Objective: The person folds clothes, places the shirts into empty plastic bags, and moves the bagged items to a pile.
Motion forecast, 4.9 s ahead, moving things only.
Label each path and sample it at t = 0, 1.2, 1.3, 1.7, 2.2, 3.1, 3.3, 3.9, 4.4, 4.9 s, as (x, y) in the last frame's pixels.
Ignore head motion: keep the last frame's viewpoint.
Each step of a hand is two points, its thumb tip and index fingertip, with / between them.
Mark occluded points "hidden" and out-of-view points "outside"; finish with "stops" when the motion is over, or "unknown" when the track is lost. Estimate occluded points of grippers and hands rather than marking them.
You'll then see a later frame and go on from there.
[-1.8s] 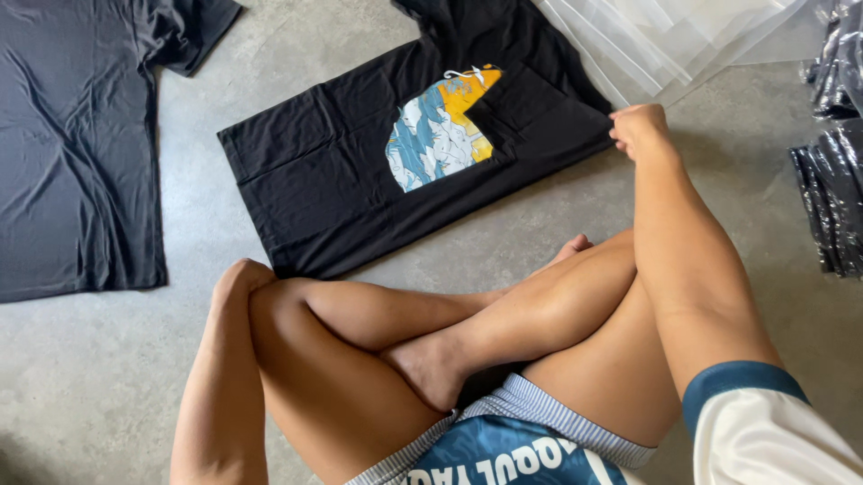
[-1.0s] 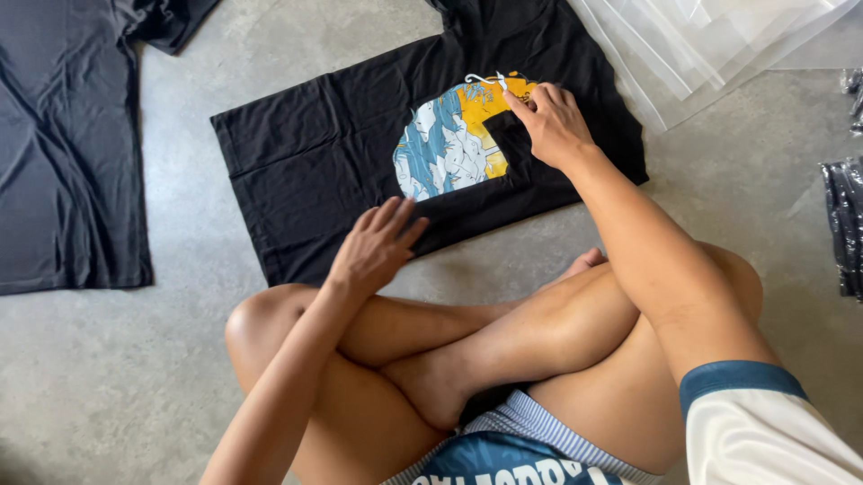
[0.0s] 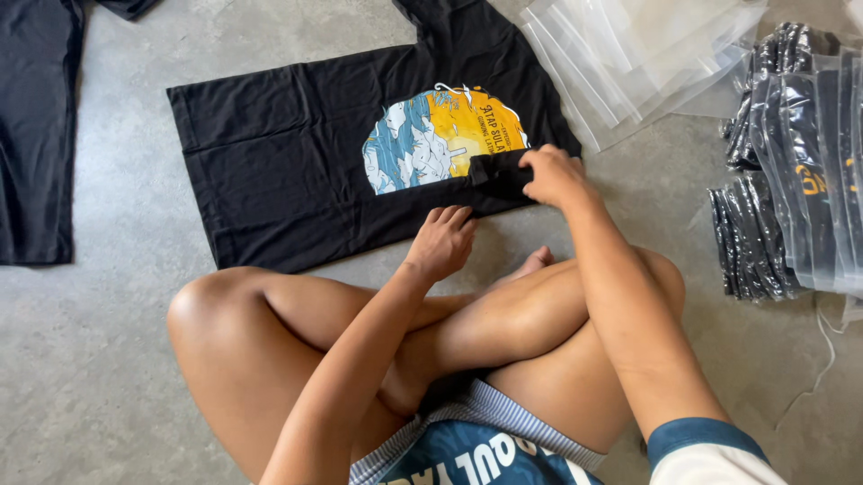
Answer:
black printed T-shirt: (378, 145) (383, 142) (382, 141) (388, 141) (387, 145) (375, 137) (375, 143) (386, 165) (405, 175) (409, 173)
left hand: (477, 244)/(479, 227) (468, 166)/(469, 158) (463, 164)/(463, 158) (491, 209)/(493, 168) (372, 226)/(351, 190) (215, 116)/(212, 73) (205, 104)/(219, 71) (193, 165)/(213, 159) (237, 212)/(250, 215) (244, 211)/(237, 197)
right hand: (525, 197)/(521, 172) (537, 132)/(548, 137) (538, 130)/(547, 133) (537, 150)/(552, 132) (488, 189)/(511, 145) (471, 67)/(467, 41) (445, 27)/(432, 6) (552, 109)/(537, 95) (516, 196)/(500, 153) (534, 187)/(511, 166)

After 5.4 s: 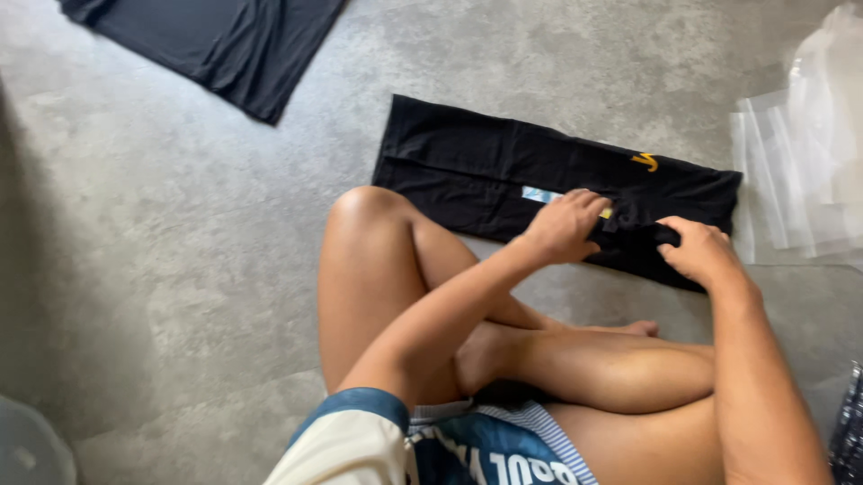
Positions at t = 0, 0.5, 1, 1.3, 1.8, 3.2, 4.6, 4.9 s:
black printed T-shirt: (553, 182) (541, 188) (549, 191) (539, 192) (534, 193) (556, 181) (550, 170) (542, 165)
left hand: (601, 257)/(616, 204) (641, 232)/(651, 229) (636, 192)/(634, 173) (608, 204)/(624, 171) (498, 130)/(495, 120) (444, 112)/(439, 111) (436, 143)/(412, 108) (431, 144)/(408, 113)
right hand: (668, 256)/(658, 231) (664, 269)/(667, 243) (698, 218)/(693, 218) (686, 223)/(685, 227) (709, 189)/(727, 190) (633, 185)/(658, 166) (600, 208)/(648, 193) (589, 196)/(629, 188)

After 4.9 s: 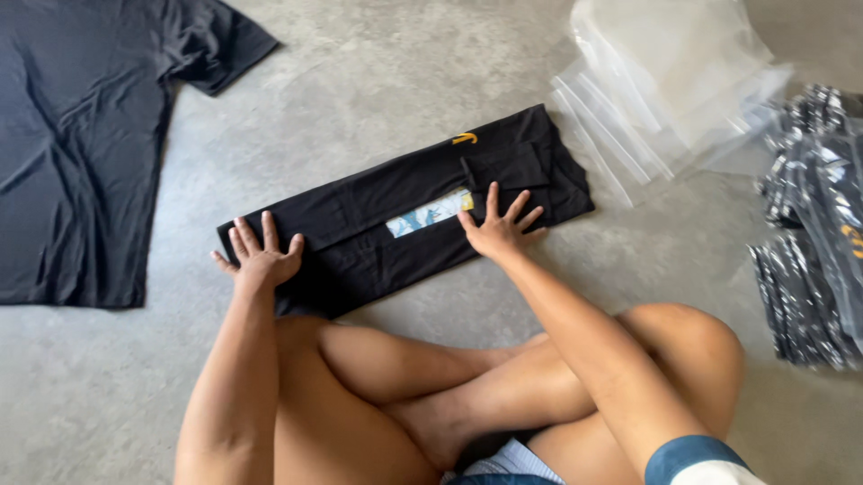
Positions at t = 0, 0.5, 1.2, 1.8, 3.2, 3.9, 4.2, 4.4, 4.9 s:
black printed T-shirt: (411, 213) (426, 150) (423, 158) (447, 192) (457, 182) (461, 174) (462, 171) (461, 176) (464, 182)
left hand: (302, 243)/(269, 224) (295, 251)/(280, 247) (302, 257)/(296, 252) (362, 303)/(363, 286) (411, 141)/(394, 137) (404, 110)/(401, 112) (405, 199)/(387, 196) (402, 251)/(390, 252) (417, 259)/(409, 260)
right hand: (464, 220)/(496, 195) (446, 126)/(462, 86) (391, 334)/(372, 310) (479, 285)/(460, 275) (507, 123)/(511, 123) (512, 108)/(518, 87) (529, 131)/(542, 127) (514, 205)/(517, 220) (520, 242)/(522, 252)

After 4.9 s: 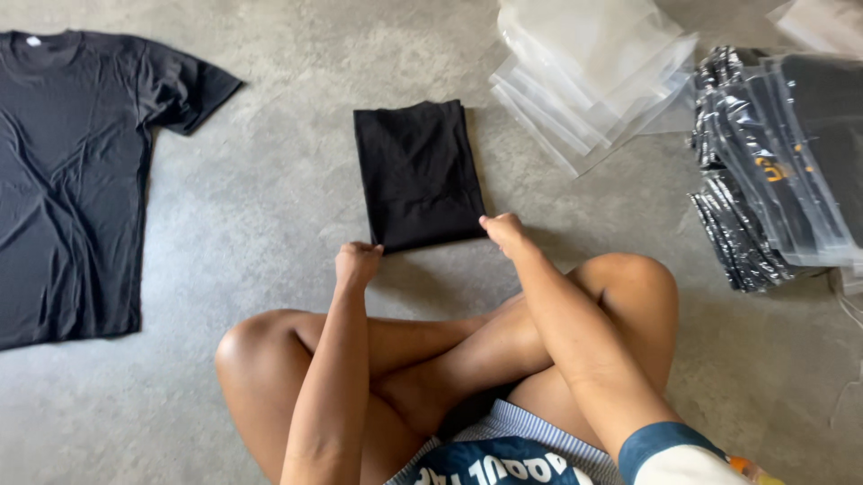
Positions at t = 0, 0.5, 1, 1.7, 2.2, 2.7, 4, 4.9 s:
black printed T-shirt: (419, 175) (419, 194) (420, 207) (411, 241) (408, 242) (413, 243) (413, 243) (407, 237)
left hand: (386, 249)/(381, 253) (378, 280)/(373, 287) (424, 253)/(418, 213) (422, 238)/(401, 219) (357, 206)/(347, 188) (350, 208)/(345, 207) (332, 206)/(312, 204) (426, 316)/(403, 247)
right hand: (480, 222)/(485, 232) (491, 240)/(504, 244) (458, 248)/(487, 224) (451, 236)/(474, 211) (458, 193)/(458, 167) (458, 184)/(461, 185) (451, 174)/(467, 172) (424, 253)/(423, 222)

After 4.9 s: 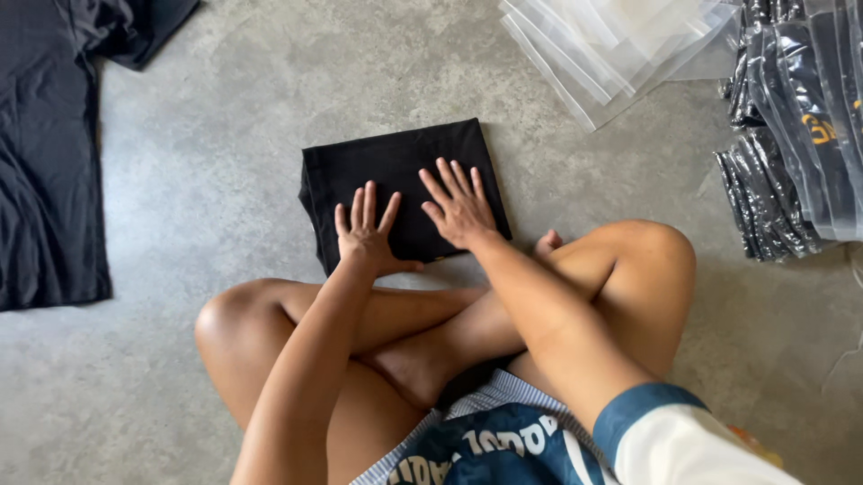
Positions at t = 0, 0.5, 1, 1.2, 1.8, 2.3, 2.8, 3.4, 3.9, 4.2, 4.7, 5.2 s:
black printed T-shirt: (403, 193) (399, 189) (422, 139) (418, 137) (428, 133) (413, 135) (413, 135) (431, 143) (430, 147) (439, 148) (514, 96) (435, 174)
clear plastic zip bag: hidden hidden hidden hidden outside (488, 84) (402, 141) (286, 120) (254, 125) (230, 113) stops
left hand: (424, 280)/(399, 203) (385, 275)/(365, 208) (406, 204)/(377, 166) (385, 183)/(334, 164) (385, 178)/(337, 155) (372, 169)/(320, 123) (369, 220)/(378, 224) (306, 192)/(287, 201) (344, 193)/(302, 175) (400, 171)/(368, 151) (470, 110)/(493, 123) (392, 187)/(368, 180)
right hand: (422, 211)/(421, 176) (434, 196)/(445, 162) (448, 164)/(477, 148) (490, 84)/(505, 87) (591, 28)/(585, 26) (447, 173)/(441, 163) (442, 202)/(433, 175) (479, 169)/(515, 154) (485, 176)/(500, 167) (503, 173)/(518, 157) (506, 146)/(482, 111) (441, 251)/(450, 243)

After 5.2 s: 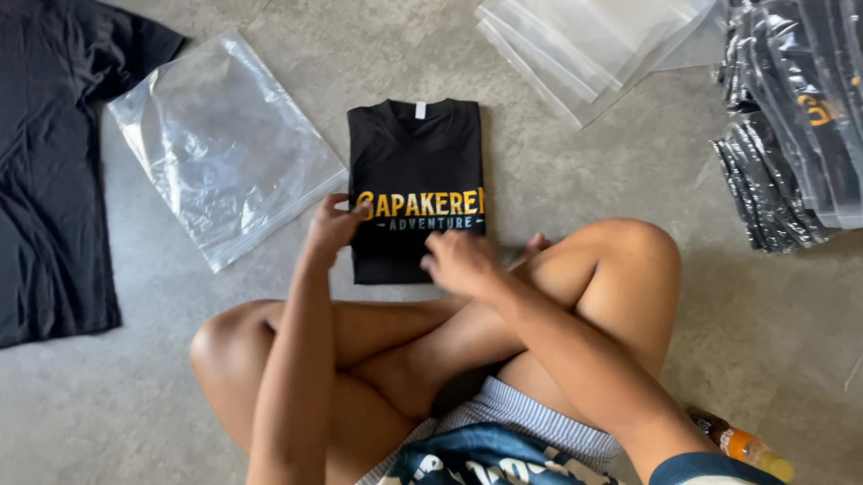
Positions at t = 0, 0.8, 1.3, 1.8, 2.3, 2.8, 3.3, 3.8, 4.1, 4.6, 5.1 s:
left hand: (375, 209)/(353, 202) (372, 180)/(357, 190) (365, 150)/(341, 140) (372, 138)/(346, 132) (406, 192)/(408, 181) (401, 194)/(390, 183) (358, 184)/(362, 160) (380, 174)/(384, 141) (379, 163)/(367, 130) (375, 159)/(369, 176) (356, 136)/(340, 127)
right hand: (425, 270)/(435, 260) (469, 152)/(481, 154) (468, 129)/(474, 132) (459, 125)/(472, 114) (456, 128)/(467, 117) stops

